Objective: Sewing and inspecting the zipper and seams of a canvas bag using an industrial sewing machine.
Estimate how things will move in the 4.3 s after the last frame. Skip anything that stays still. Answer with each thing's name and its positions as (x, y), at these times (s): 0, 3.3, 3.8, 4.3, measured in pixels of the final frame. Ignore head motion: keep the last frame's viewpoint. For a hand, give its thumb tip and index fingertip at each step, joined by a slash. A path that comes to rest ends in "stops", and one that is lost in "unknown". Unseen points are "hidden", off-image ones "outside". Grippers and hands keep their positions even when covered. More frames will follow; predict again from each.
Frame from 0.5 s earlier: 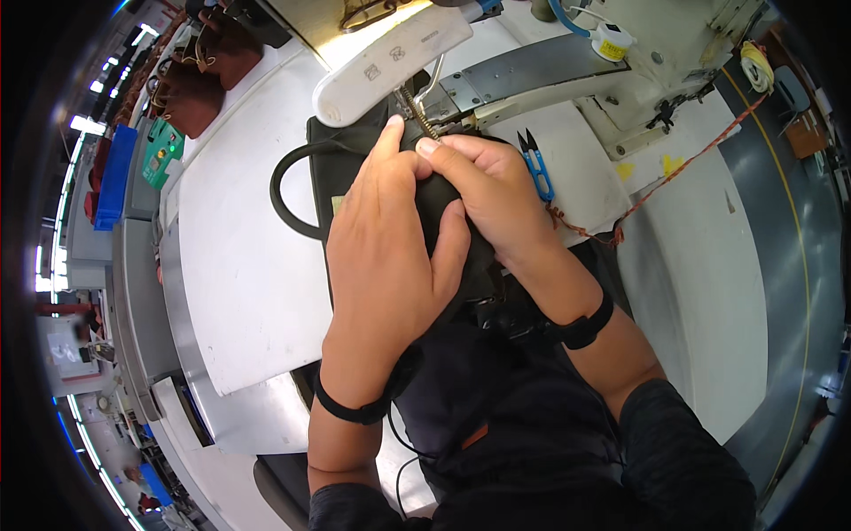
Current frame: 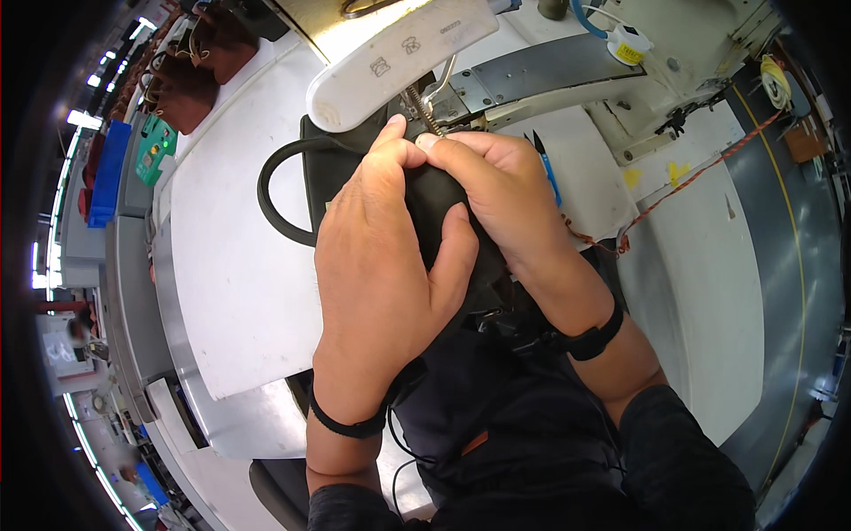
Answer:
dark olive canvas bag with zipper: (423, 212) (444, 219) (434, 225) (426, 211)
left hand: (453, 215)/(415, 145) (414, 177)/(409, 129) stops

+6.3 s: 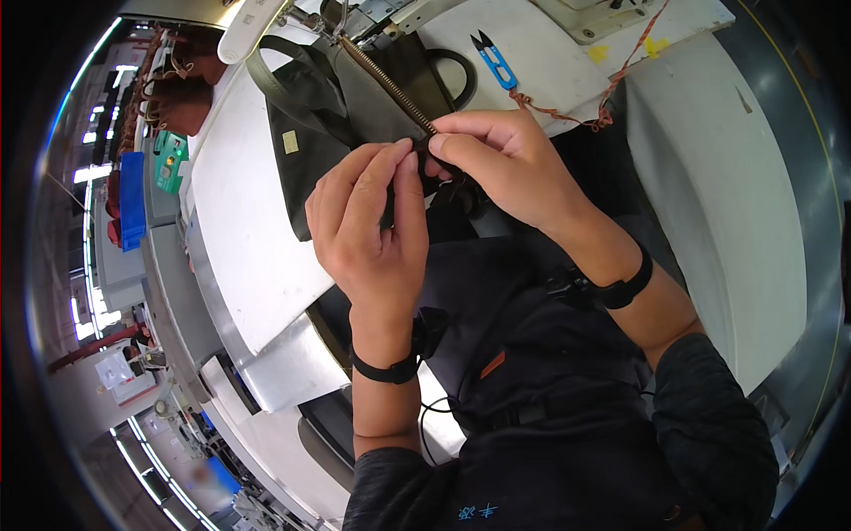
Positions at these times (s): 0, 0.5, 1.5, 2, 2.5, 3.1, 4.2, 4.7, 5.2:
left hand: (409, 161)/(400, 145) (402, 153)/(398, 145) (403, 152)/(397, 140) (401, 151)/(398, 141) (404, 149)/(400, 140) (381, 141)/(379, 131) (410, 161)/(390, 160) (370, 159)/(355, 165) (393, 160)/(388, 149)
right hand: (433, 139)/(416, 143) (435, 151)/(423, 145) (435, 151)/(423, 147) (435, 148)/(429, 148) (433, 144)/(433, 153) (432, 137)/(423, 144) (421, 149)/(411, 153) (434, 139)/(420, 147) (439, 120)/(430, 134)

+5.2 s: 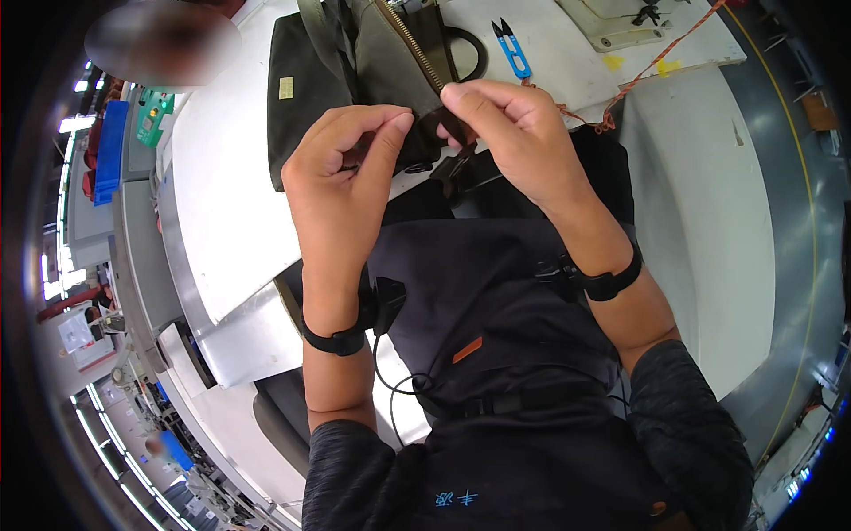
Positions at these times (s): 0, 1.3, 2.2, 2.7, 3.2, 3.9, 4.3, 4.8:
blue thread snips on an orange cord: (512, 49) (445, 125) (543, 53) stops
left hand: (401, 123)/(398, 111) (389, 121)/(383, 115) (439, 194)/(413, 162) (416, 136)/(362, 104) (391, 127)/(382, 109) (396, 129)/(390, 111) (394, 128)/(380, 111) (364, 112)/(361, 106)
right hand: (455, 91)/(440, 106) (431, 137)/(455, 117) (453, 74)/(435, 96) (400, 138)/(397, 121) (435, 141)/(416, 108) (444, 133)/(416, 105) (441, 128)/(402, 113) (430, 122)/(391, 113)

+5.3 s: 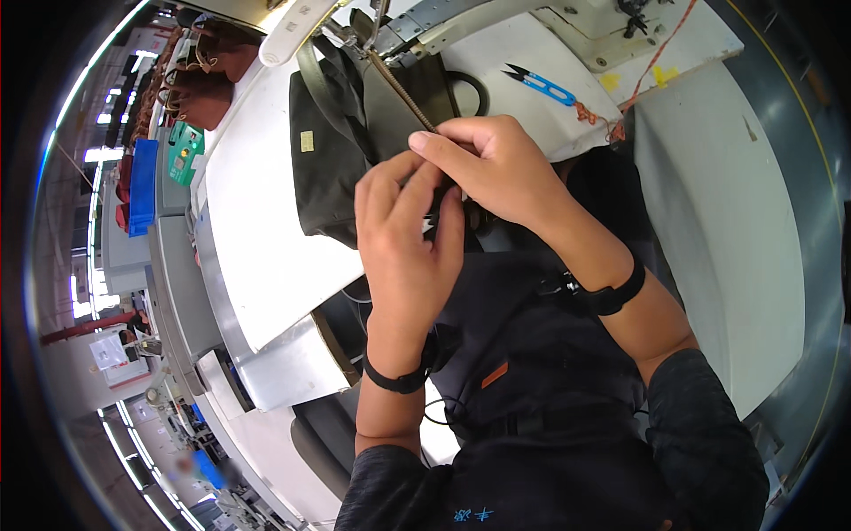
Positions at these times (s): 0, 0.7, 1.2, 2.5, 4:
left hand: (440, 194)/(437, 161) (387, 140)/(380, 101) (419, 147)/(374, 91) (423, 134)/(378, 81) (430, 145)/(383, 88)
right hand: (419, 144)/(439, 169) (425, 148)/(425, 158) (442, 145)/(436, 170) (441, 145)/(440, 179) (424, 134)/(423, 154)

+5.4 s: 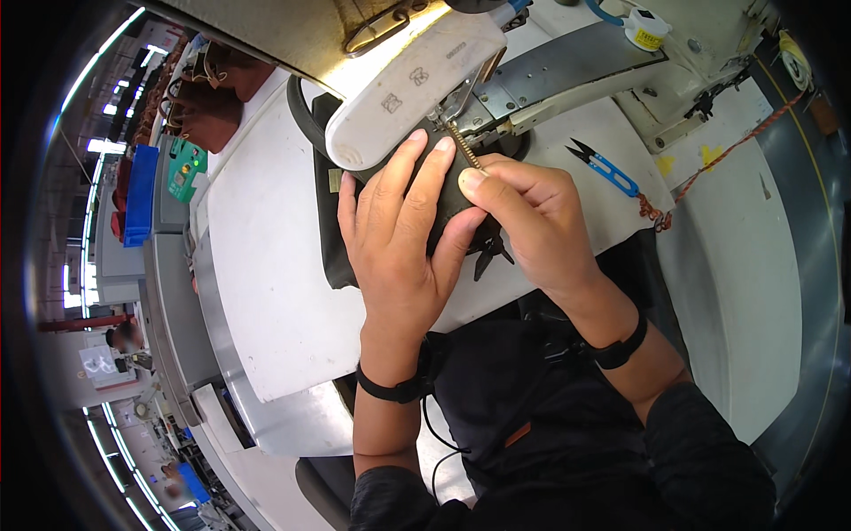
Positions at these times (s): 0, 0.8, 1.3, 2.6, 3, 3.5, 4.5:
dark olive canvas bag with zipper: (406, 192) (413, 159) (404, 177) (370, 169) (366, 166) (376, 165) (374, 173)
left hand: (480, 210)/(445, 145) (421, 176)/(409, 145) (444, 182)/(422, 145) (438, 166)/(440, 149) (432, 150)/(428, 139) (430, 147)/(429, 139) (430, 140)/(427, 127)
right hand: (468, 175)/(473, 211) (438, 152)/(467, 201) (442, 144)/(443, 181) (464, 147)/(448, 155) (462, 136)/(444, 155) (461, 142)/(458, 163) (741, 88)/(717, 64)

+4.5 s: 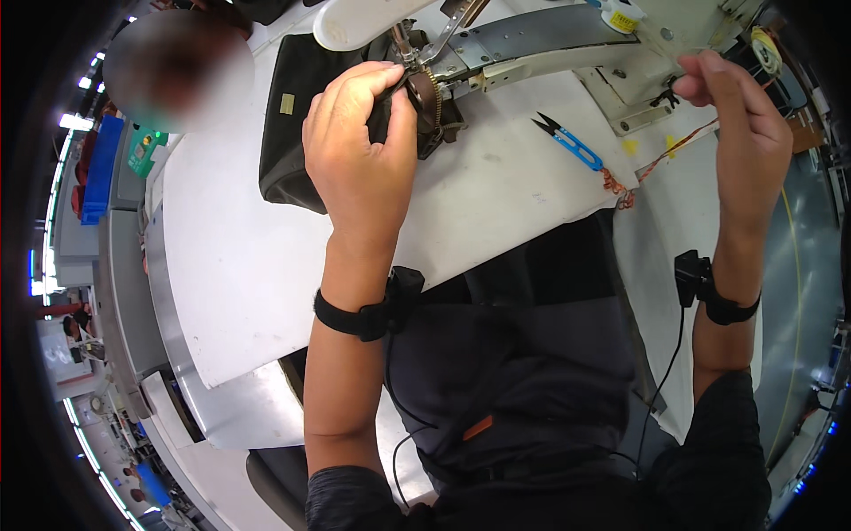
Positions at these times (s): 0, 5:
dark olive canvas bag with zipper: (339, 119) (360, 113)
left hand: (400, 91)/(399, 76) (385, 103)/(387, 72)

